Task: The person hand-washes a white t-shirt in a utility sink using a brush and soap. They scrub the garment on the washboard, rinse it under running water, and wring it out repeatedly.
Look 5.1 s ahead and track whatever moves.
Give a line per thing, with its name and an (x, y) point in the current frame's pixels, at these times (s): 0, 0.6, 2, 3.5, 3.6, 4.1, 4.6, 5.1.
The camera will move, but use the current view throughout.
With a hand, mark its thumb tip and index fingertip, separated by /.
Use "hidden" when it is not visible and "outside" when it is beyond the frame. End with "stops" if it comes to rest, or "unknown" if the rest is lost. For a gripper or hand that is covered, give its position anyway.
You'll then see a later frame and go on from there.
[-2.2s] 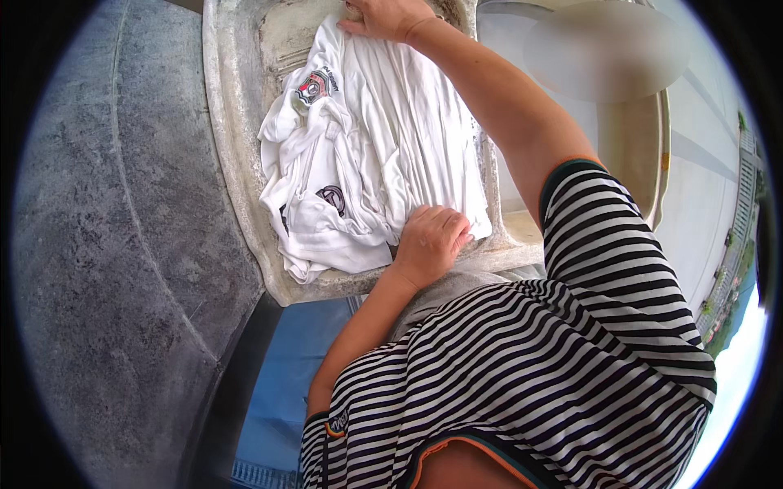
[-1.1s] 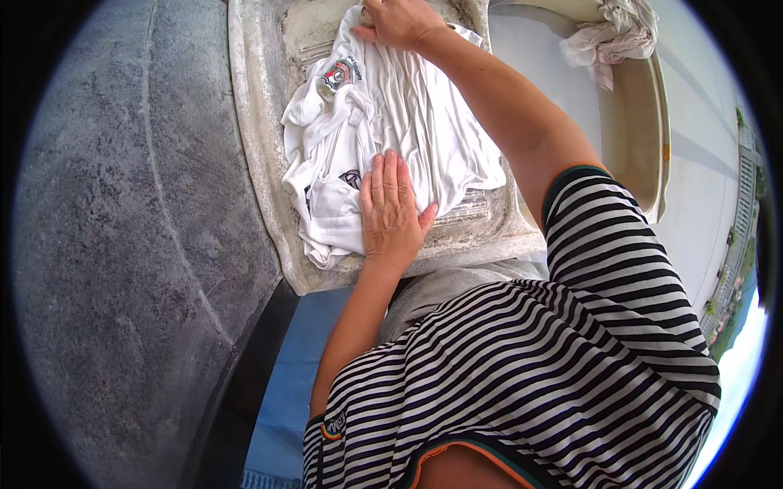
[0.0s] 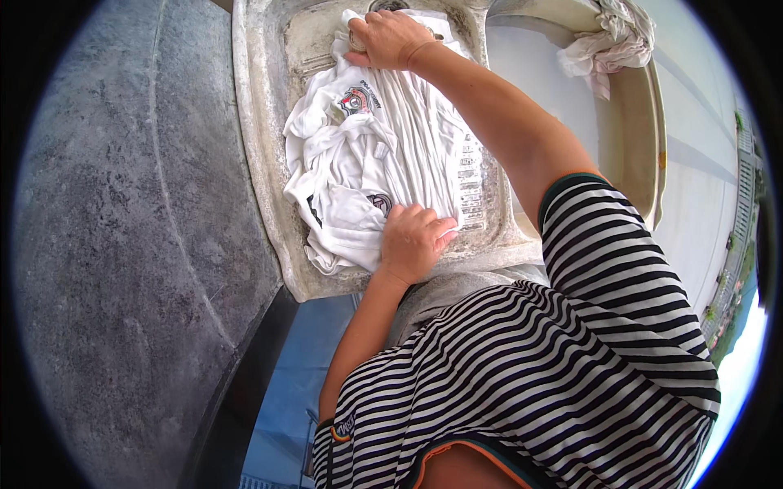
wooden scrub brush: (374, 43) (353, 37) (419, 192) (391, 63) (391, 62) (418, 102) (391, 65) (398, 27)
left hand: (455, 236)/(451, 227) (441, 218)/(437, 196) (426, 226)/(412, 221) (411, 211)/(396, 216) (397, 207)/(383, 212) (446, 231)/(435, 225) (459, 222)/(451, 219) (457, 219)/(452, 215)
right hand: (348, 56)/(363, 31) (329, 43)/(343, 32) (392, 196)/(379, 170) (343, 55)/(353, 29) (346, 58)/(355, 31) (393, 120)/(383, 80) (362, 89)/(370, 51) (370, 44)/(384, 19)

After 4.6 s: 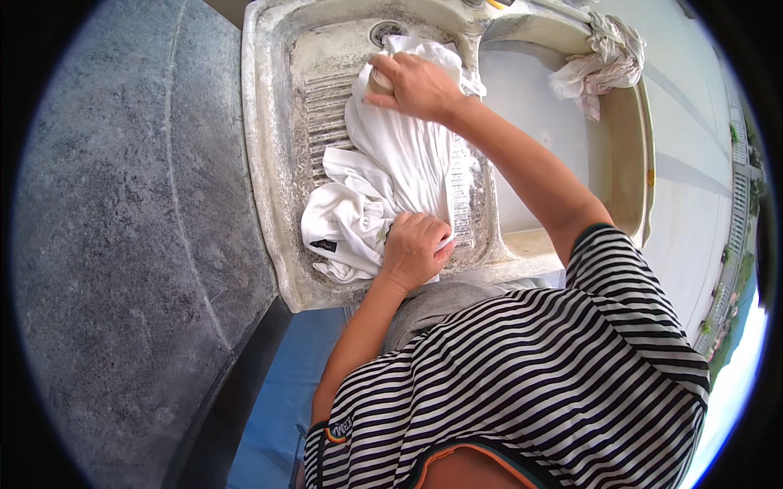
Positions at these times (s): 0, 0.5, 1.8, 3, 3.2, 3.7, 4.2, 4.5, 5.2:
white t-shirt: (391, 165) (391, 162) (384, 148) (396, 172) (403, 177) (401, 173) (398, 168) (395, 158) (392, 146)
wooden scrub brush: (398, 86) (407, 48) (437, 192) (437, 199) (426, 55) (412, 73) (421, 94) (455, 74) (498, 103)
left hand: (452, 240)/(445, 237) (451, 237)/(446, 233) (453, 235)/(436, 242) (433, 232)/(430, 238) (443, 227)/(440, 230) (446, 221)/(440, 224) (449, 218)/(441, 218) (399, 186)/(392, 191) (413, 216)/(400, 200)
right hand: (369, 106)/(379, 70) (379, 63)/(395, 39) (411, 184)/(408, 150) (414, 194)/(408, 160) (397, 63)/(409, 39) (384, 78)/(393, 54) (396, 98)/(401, 73) (407, 40)/(426, 31) (461, 71)/(474, 55)

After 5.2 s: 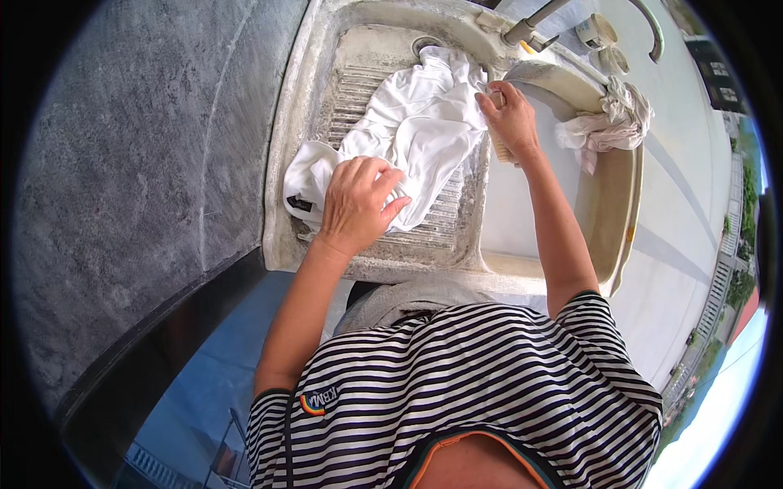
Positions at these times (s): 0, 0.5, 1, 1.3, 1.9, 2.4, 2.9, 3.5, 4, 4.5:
white t-shirt: (404, 137) (394, 159) (387, 156) (379, 147) (402, 136) (404, 154) (407, 155) stops
wooden scrub brush: (502, 128) (444, 90) (435, 115) (455, 134) (508, 132) (441, 76) (447, 77) (450, 79) (450, 78) (392, 67)
left hand: (405, 203)/(398, 185) (422, 245)/(423, 224) (432, 244)/(430, 235) (420, 206)/(422, 197) (407, 209)/(418, 189) (431, 230)/(437, 217) (440, 233)/(443, 226) (439, 231)/(444, 220) (441, 230)/(446, 217) (439, 247)/(444, 239)
right hand: (477, 94)/(491, 84) (414, 95)/(430, 78) (411, 112)/(425, 94) (428, 104)/(421, 91) (486, 103)/(500, 88) (406, 73)/(425, 61) (419, 74)/(437, 65) (418, 78)/(436, 66) (421, 74)/(441, 66) (365, 72)/(385, 60)

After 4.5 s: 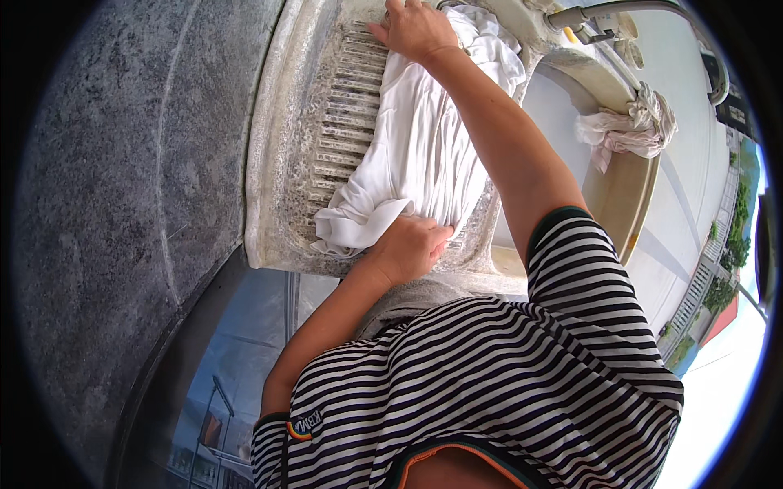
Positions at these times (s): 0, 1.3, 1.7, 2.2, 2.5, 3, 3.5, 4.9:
white t-shirt: (418, 137) (427, 119) (449, 98) (440, 131) (427, 146) (445, 111) (445, 121) (433, 130)
wooden scrub brush: (404, 29) (538, 46) (438, 142) (454, 33) (439, 114) (438, 163) (512, 53) (452, 36)
left hand: (446, 242)/(452, 233) (402, 209)/(413, 175) (398, 212)/(395, 175) (418, 234)/(423, 204) (423, 235)/(424, 202) (426, 234)/(425, 200) (436, 142)/(417, 113) (412, 169)/(387, 191)
right hand: (370, 32)/(394, 20) (491, 29)/(520, 9) (394, 160)/(419, 111) (418, 32)/(438, 18) (411, 110)/(427, 76) (413, 163)/(422, 125) (492, 9)/(502, 5) (412, 7)/(425, 5)

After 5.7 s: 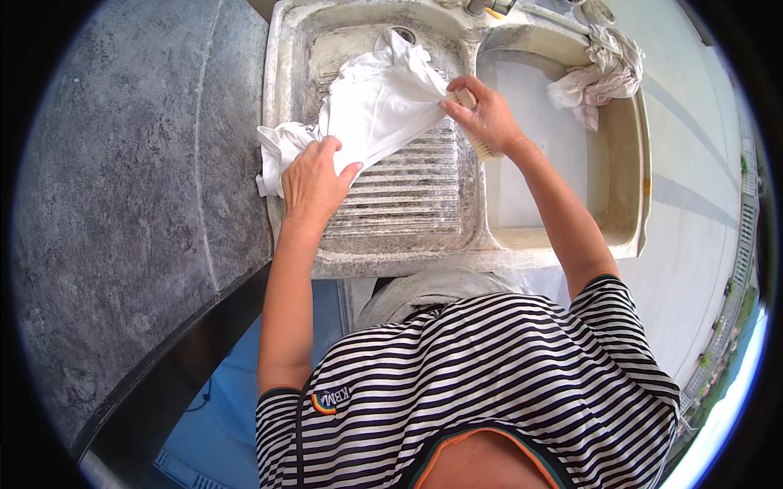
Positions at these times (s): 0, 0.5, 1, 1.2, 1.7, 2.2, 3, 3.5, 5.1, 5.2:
white t-shirt: (361, 112) (366, 120) (360, 128) (372, 144) (378, 147) (378, 145) (373, 142) (374, 136) (383, 161) (380, 154)
wooden scrub brush: (473, 125) (421, 138) (422, 123) (437, 134) (417, 66) (387, 53) (355, 46) (355, 46) (344, 122) (335, 77)
left hand: (352, 159)/(334, 146) (372, 190)/(363, 167) (379, 178)/(382, 175) (427, 227)/(432, 219) (411, 239)/(417, 231) (419, 241)/(427, 230) (417, 235)/(429, 225) (419, 236)/(429, 229) (430, 239)/(443, 219) (428, 238)/(440, 215)
right hand: (442, 103)/(451, 86) (404, 142)/(402, 109) (409, 126)/(413, 96) (418, 138)/(422, 106) (392, 73)/(406, 52) (362, 68)/(378, 49) (365, 58)/(391, 28) (384, 160)/(405, 114) (330, 128)/(332, 95) (318, 99)/(329, 74)

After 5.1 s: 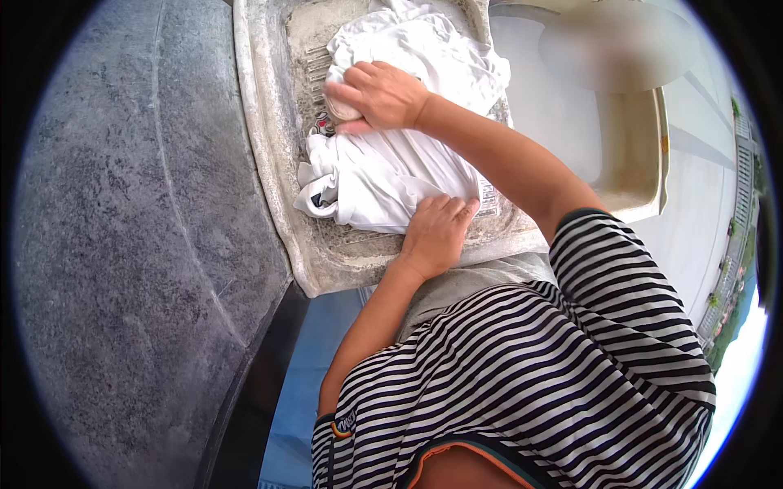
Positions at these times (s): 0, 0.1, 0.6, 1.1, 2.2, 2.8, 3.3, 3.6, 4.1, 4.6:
white t-shirt: (398, 141) (393, 134) (394, 130) (392, 130) (392, 118) (383, 115) (381, 110) (393, 134) (393, 145) (391, 145)
wooden scrub brush: (360, 104) (333, 49) (341, 58) (341, 86) (402, 51) (395, 20) (440, 41) (491, 155) (462, 87) (438, 57)
left hand: (463, 223)/(474, 199) (460, 222)/(471, 195) (458, 220)/(471, 190) (461, 227)/(476, 210) (460, 209)/(472, 189) (424, 218)/(429, 193) (439, 156)/(430, 136) (440, 219)/(435, 214) (451, 230)/(443, 225) (451, 226)/(444, 219)
right hand: (331, 112)/(327, 73) (309, 79)/(317, 49) (315, 87)/(324, 51) (326, 114)/(323, 74) (369, 79)/(380, 44) (351, 49)/(371, 25) (400, 61)/(408, 32) (427, 173)/(420, 134) (417, 116)/(416, 78) (401, 84)/(406, 53)

